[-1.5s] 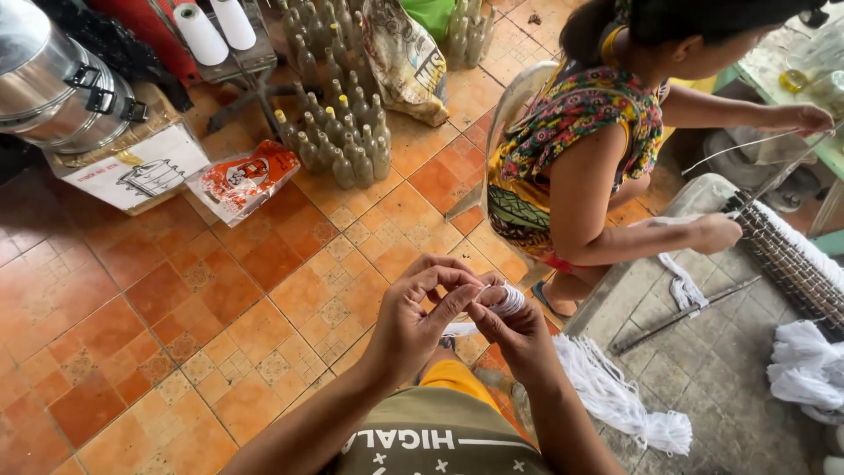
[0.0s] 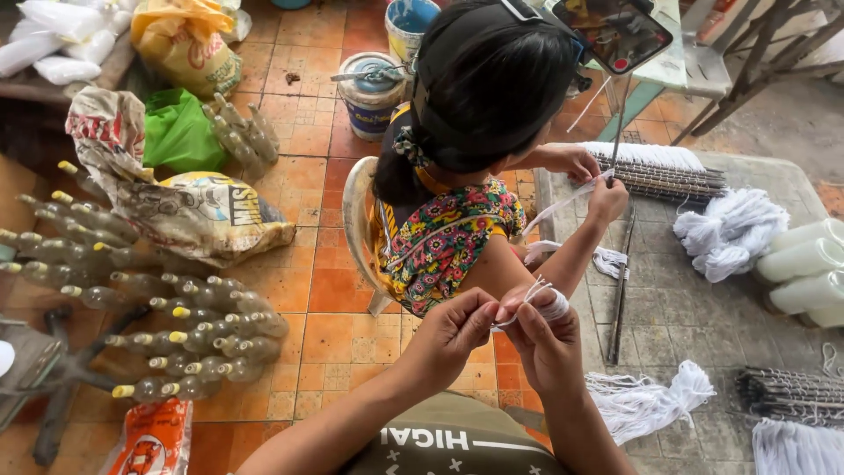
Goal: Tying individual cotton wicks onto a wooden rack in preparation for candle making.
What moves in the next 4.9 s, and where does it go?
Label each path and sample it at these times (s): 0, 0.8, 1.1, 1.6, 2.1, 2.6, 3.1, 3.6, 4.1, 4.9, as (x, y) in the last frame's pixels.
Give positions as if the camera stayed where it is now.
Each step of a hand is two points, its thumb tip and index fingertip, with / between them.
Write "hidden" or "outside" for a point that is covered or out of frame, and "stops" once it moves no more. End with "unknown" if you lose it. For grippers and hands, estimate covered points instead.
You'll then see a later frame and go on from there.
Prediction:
small bunch of looped white wicks: (550, 305) (503, 322) (620, 383) outside outside outside outside outside outside outside
single white cotton wick: (517, 306) (474, 315) (571, 355) outside outside outside outside outside outside outside
left hand: (495, 308)/(496, 330) (449, 314)/(452, 336) (539, 376)/(535, 399) (734, 402)/(722, 405) outside outside outside outside outside outside
right hand: (526, 308)/(518, 313) (477, 320)/(469, 318) (587, 351)/(578, 347) outside outside outside outside outside outside outside

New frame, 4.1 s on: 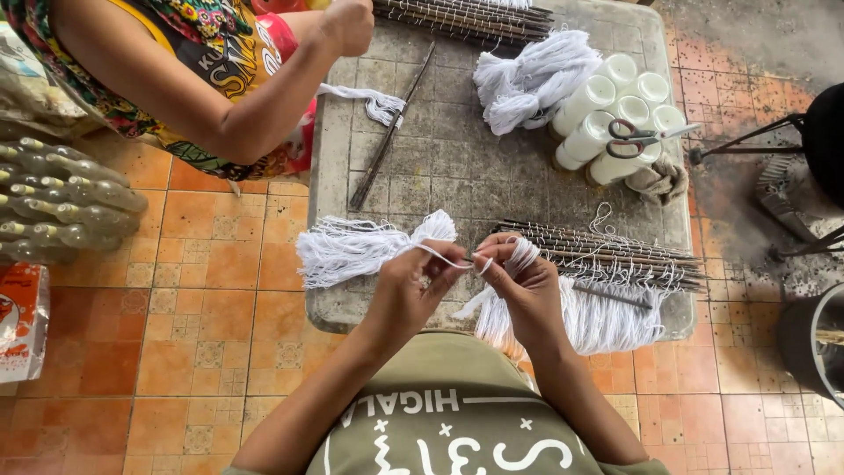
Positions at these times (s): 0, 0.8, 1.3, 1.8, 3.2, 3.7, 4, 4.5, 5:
small bunch of looped white wicks: (521, 256) (517, 265) (506, 265) (515, 270) (486, 292) (512, 336) (574, 286) (476, 251) (446, 254)
single white cotton wick: (455, 260) (485, 266) (477, 271) (462, 265) hidden hidden hidden hidden hidden
left hand: (467, 273)/(467, 266) (481, 272)/(482, 263) (463, 262)/(465, 270) (447, 255)/(452, 265) (479, 323)/(479, 329) (421, 261)/(424, 257) (427, 259)/(430, 253) (431, 240)/(427, 242) (436, 243)/(434, 244)
right hand: (471, 261)/(474, 257) (484, 264)/(483, 269) (491, 265)/(480, 275) (482, 274)/(474, 269) (506, 280)/(468, 268) (562, 316)/(538, 332) (562, 278)/(541, 295) (463, 259)/(457, 250) (435, 263)/(435, 258)

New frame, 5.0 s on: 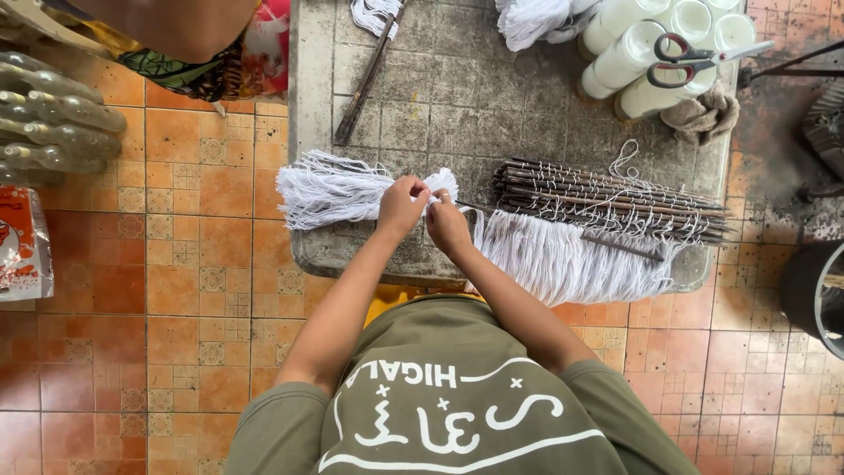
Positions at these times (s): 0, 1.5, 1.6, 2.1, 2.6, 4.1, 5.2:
small bunch of looped white wicks: (440, 201) (644, 218) (608, 223) (492, 262) (502, 236) (534, 242) (518, 252)
single white cotton wick: hidden (522, 189) (481, 191) (453, 246) (470, 229) (488, 239) (478, 259)
left hand: (428, 192)/(425, 192) (413, 195)/(415, 218) (395, 192)/(393, 196) (421, 159)/(433, 173) (467, 236)/(456, 245) (482, 248)/(480, 245) (485, 258)/(472, 238)
right hand: (428, 211)/(429, 204) (661, 187)/(636, 192) (603, 195)/(585, 201) (470, 268)/(471, 284) (471, 223)/(469, 227) (508, 227)/(496, 223) (484, 251)/(470, 249)

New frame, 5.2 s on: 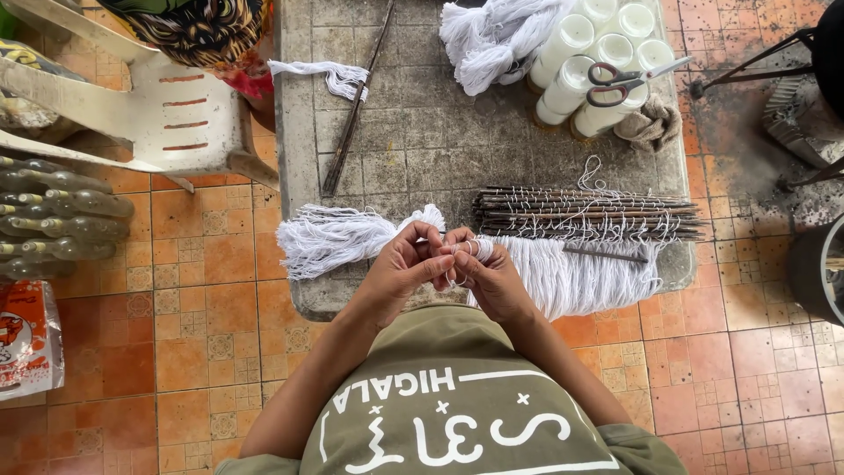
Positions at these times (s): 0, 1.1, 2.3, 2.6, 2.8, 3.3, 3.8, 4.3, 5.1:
small bunch of looped white wicks: (481, 249) (569, 216) (477, 228) (480, 224) (475, 229) (472, 234) (467, 233) (466, 236) (455, 244)
single white cotton wick: (448, 261) (435, 226) (409, 247) (443, 239) (439, 236) (439, 240) (440, 245) (429, 248) (431, 236)
left hand: (454, 259)/(441, 244) (311, 224)/(309, 229) (422, 237)/(421, 231) (439, 260)/(433, 257) (441, 254)/(431, 249) (435, 247)/(435, 232) (434, 246)/(430, 249) (402, 229)/(399, 219) (422, 263)/(424, 251)
right hand: (452, 252)/(440, 253) (543, 215)/(540, 217) (436, 242)/(436, 236) (439, 231)/(445, 230) (432, 236)/(439, 233) (449, 238)/(446, 243) (448, 235)/(443, 243) (448, 244)/(440, 248) (417, 267)/(421, 257)

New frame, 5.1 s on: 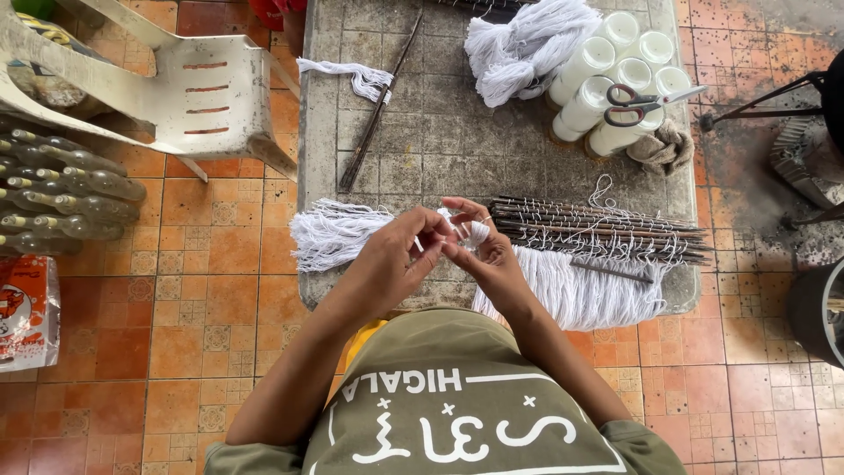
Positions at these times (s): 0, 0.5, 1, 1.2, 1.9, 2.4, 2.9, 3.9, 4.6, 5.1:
knotted bundle of white cotton wicks: (353, 235) (353, 235) (353, 235) (353, 235) (369, 227) (373, 224) (393, 224) (424, 234) (366, 227) (386, 230)
small bunch of looped white wicks: (476, 236) (472, 245) (485, 233) (485, 232) (552, 243) (487, 236) (500, 223) (523, 223) (690, 243) (569, 203)
single white cotton wick: (454, 227) (453, 244) hidden hidden hidden hidden hidden hidden hidden hidden
single white cotton wick: hidden hidden hidden hidden hidden hidden hidden hidden (531, 221) (507, 216)
left hand: (443, 252)/(446, 240) (443, 234)/(449, 228) (465, 248)/(448, 234) (483, 255)/(469, 229) (422, 253)/(422, 241) (406, 246)/(410, 232) (406, 248)/(411, 233) (420, 238)/(427, 224) (371, 221)/(371, 204) (466, 228)/(489, 236)
right hand: (439, 255)/(441, 248) (492, 223)/(459, 221) (506, 216)/(471, 193) (492, 218)/(465, 210) (576, 217)/(580, 247) (460, 237)/(461, 228) (467, 222)/(469, 215) (494, 218)/(493, 223) (802, 254)/(787, 260) (530, 202)/(528, 205)

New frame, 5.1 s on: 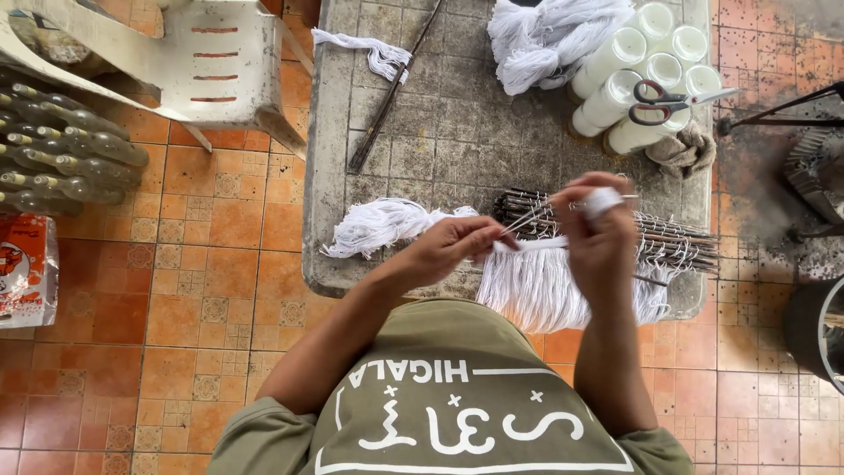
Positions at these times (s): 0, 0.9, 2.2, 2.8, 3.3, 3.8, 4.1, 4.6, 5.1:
small bunch of looped white wicks: (596, 206) (489, 225) (520, 227) (525, 229) (508, 235) (501, 234) (505, 228) (672, 210) (614, 224)
single white cotton wick: (530, 215) (433, 204) (482, 240) (475, 234) (470, 239) (471, 243) (468, 241) (509, 205) (454, 196)
left hand: (486, 224)/(508, 234) (425, 193)/(426, 191) (474, 240)/(470, 266) (471, 252)/(469, 181) (475, 252)/(468, 179) (474, 258)/(473, 183) (468, 253)/(466, 185) (373, 205)/(382, 192) (330, 161)/(338, 163)
right hand: (556, 202)/(553, 205) (475, 224)/(466, 244) (496, 218)/(485, 216) (483, 230)/(481, 221) (474, 239)/(463, 234) (475, 233)/(465, 239) (489, 225)/(478, 230) (677, 197)/(672, 195) (590, 223)/(590, 216)

